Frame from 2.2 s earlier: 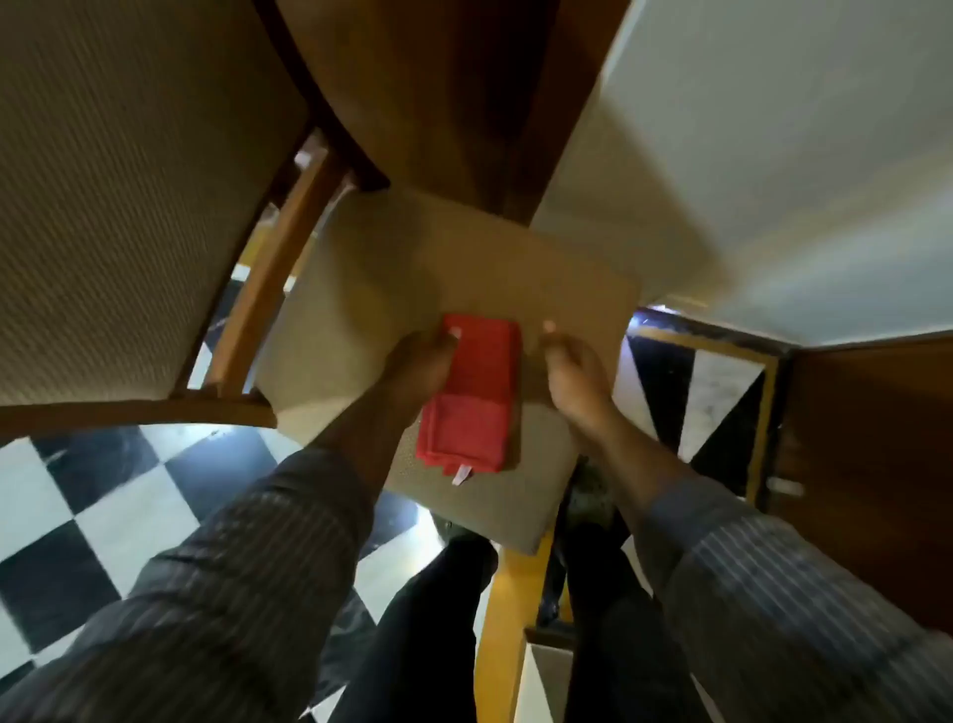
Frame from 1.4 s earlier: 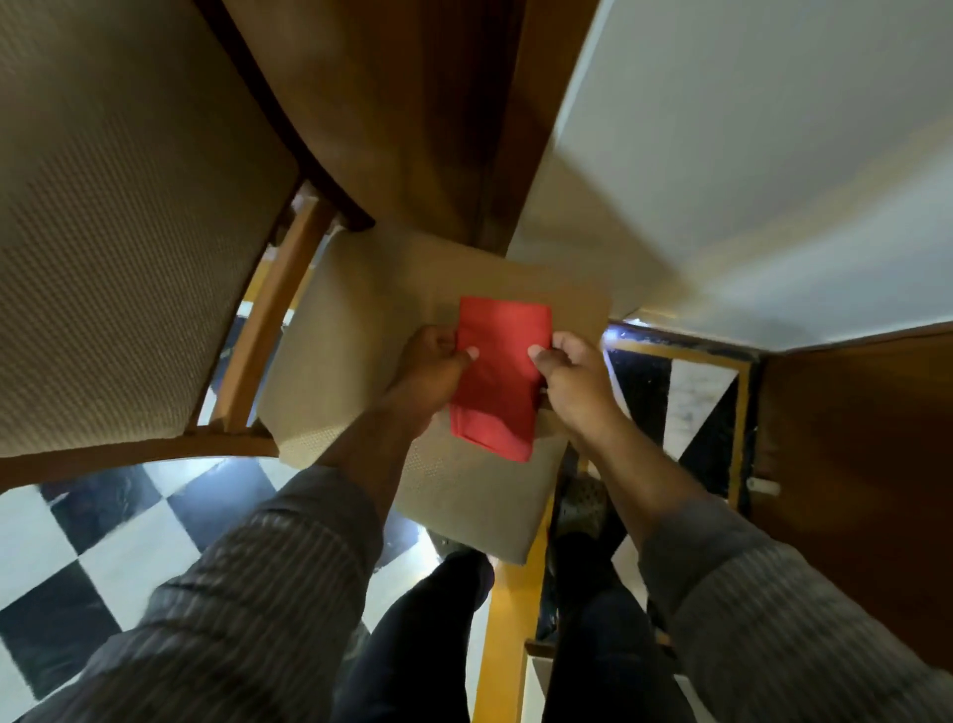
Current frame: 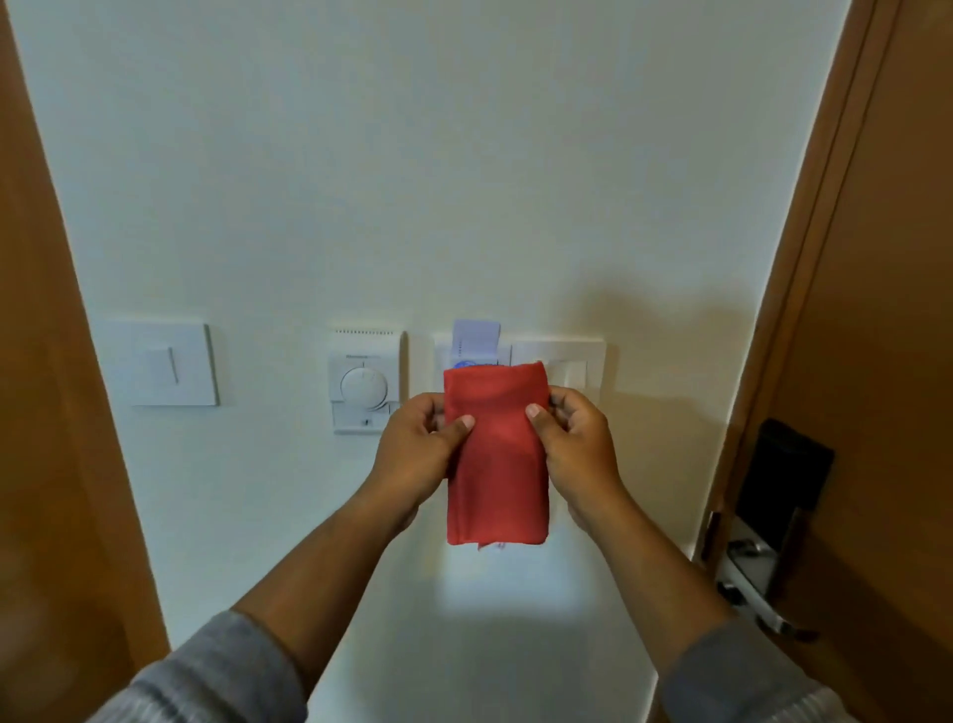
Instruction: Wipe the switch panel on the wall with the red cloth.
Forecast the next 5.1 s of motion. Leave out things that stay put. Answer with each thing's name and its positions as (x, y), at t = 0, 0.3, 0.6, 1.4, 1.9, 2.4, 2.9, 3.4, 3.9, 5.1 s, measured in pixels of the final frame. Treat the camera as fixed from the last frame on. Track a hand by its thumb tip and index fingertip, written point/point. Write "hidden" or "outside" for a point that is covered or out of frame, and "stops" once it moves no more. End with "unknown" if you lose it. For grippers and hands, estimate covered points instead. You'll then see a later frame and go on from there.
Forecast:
red folded cloth: (497, 455) (486, 418) (473, 413) (480, 385) (473, 380) (466, 382) (478, 397) (487, 402) (498, 401) (488, 407)
left hand: (464, 414)/(464, 409) (457, 380)/(451, 390) (445, 368)/(445, 380) (403, 232)/(345, 144) (402, 217)/(344, 127) stops
right hand: (530, 404)/(525, 391) (512, 373)/(517, 351) (494, 369)/(492, 362) (425, 389)/(433, 332) (420, 375)/(441, 320) (409, 385)/(425, 327) (426, 412)/(435, 352) (437, 424)/(431, 367) (452, 424)/(442, 369) (437, 435)/(438, 368)

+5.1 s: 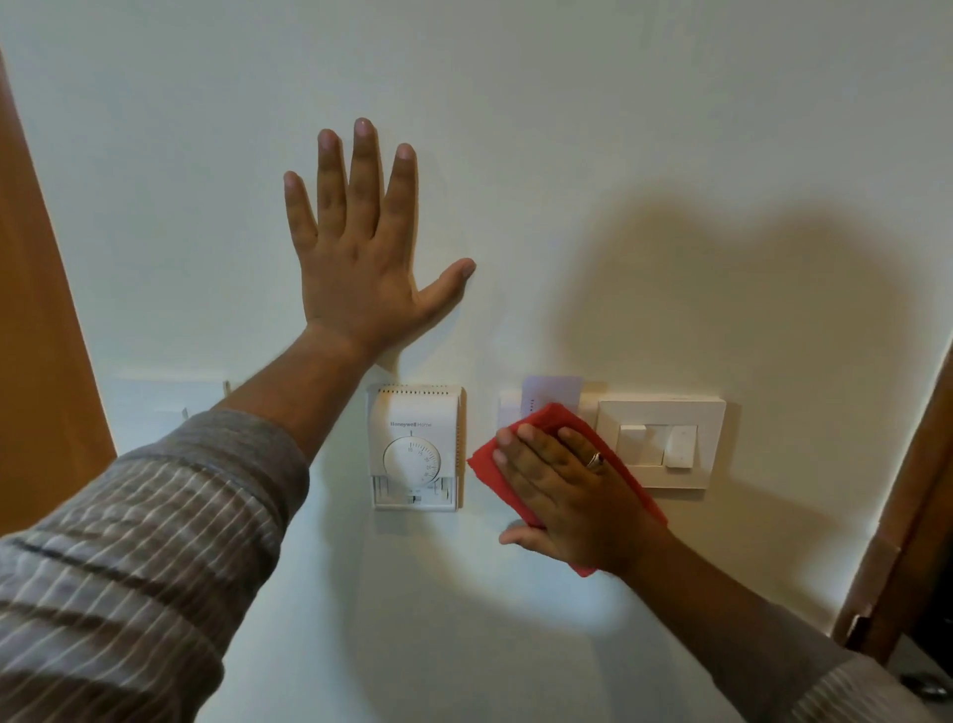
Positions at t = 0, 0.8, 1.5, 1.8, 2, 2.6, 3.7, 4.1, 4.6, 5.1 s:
red folded cloth: (567, 489) (553, 479) (586, 493) (561, 486) (583, 493) (570, 485) (556, 497) (564, 488) (557, 491) (541, 509)
left hand: (463, 248)/(390, 141) (464, 250)/(392, 143) (465, 253)/(392, 142) (467, 252)/(393, 144) (469, 255)/(393, 149) (466, 248)/(368, 137) (465, 249)/(368, 139) (462, 250)/(369, 145) (434, 396)/(414, 379) (491, 450)/(520, 470)
right hand: (499, 519)/(502, 438) (475, 498)/(496, 415) (516, 526)/(513, 443) (488, 527)/(494, 433) (513, 529)/(512, 444) (490, 517)/(508, 421) (480, 550)/(490, 441) (520, 476)/(503, 428) (545, 443)/(593, 432) (562, 408)/(578, 425)

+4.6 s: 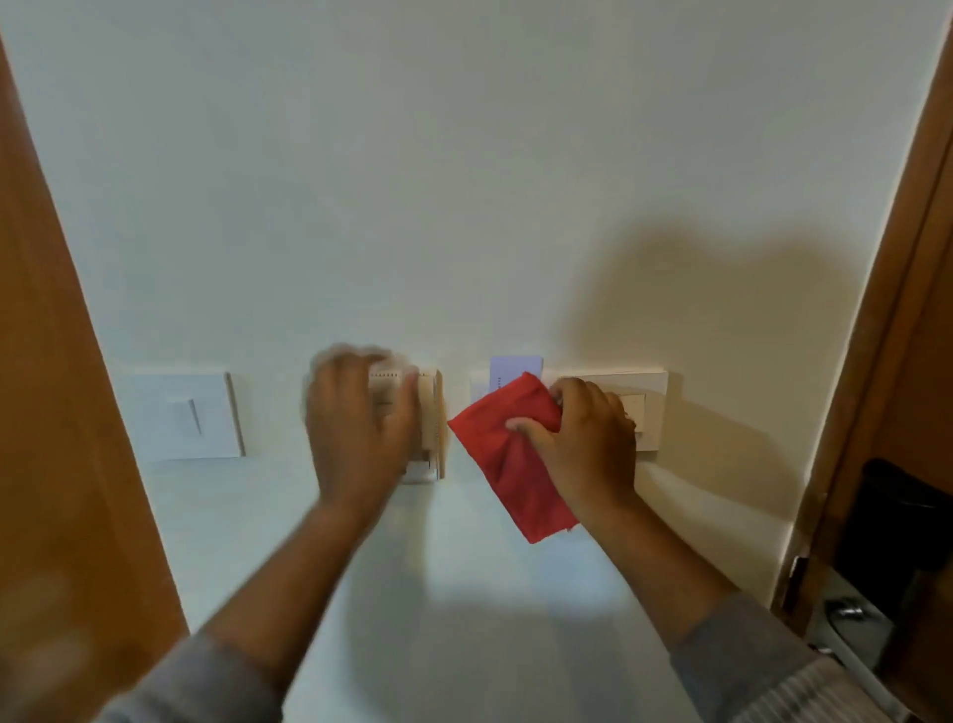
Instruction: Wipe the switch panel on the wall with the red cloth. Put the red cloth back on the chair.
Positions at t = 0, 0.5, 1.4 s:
red folded cloth: (523, 456) (504, 468) outside
left hand: (408, 376)/(391, 363) (460, 420)/(486, 437) outside
right hand: (510, 415)/(552, 404) (519, 380)/(534, 396) outside

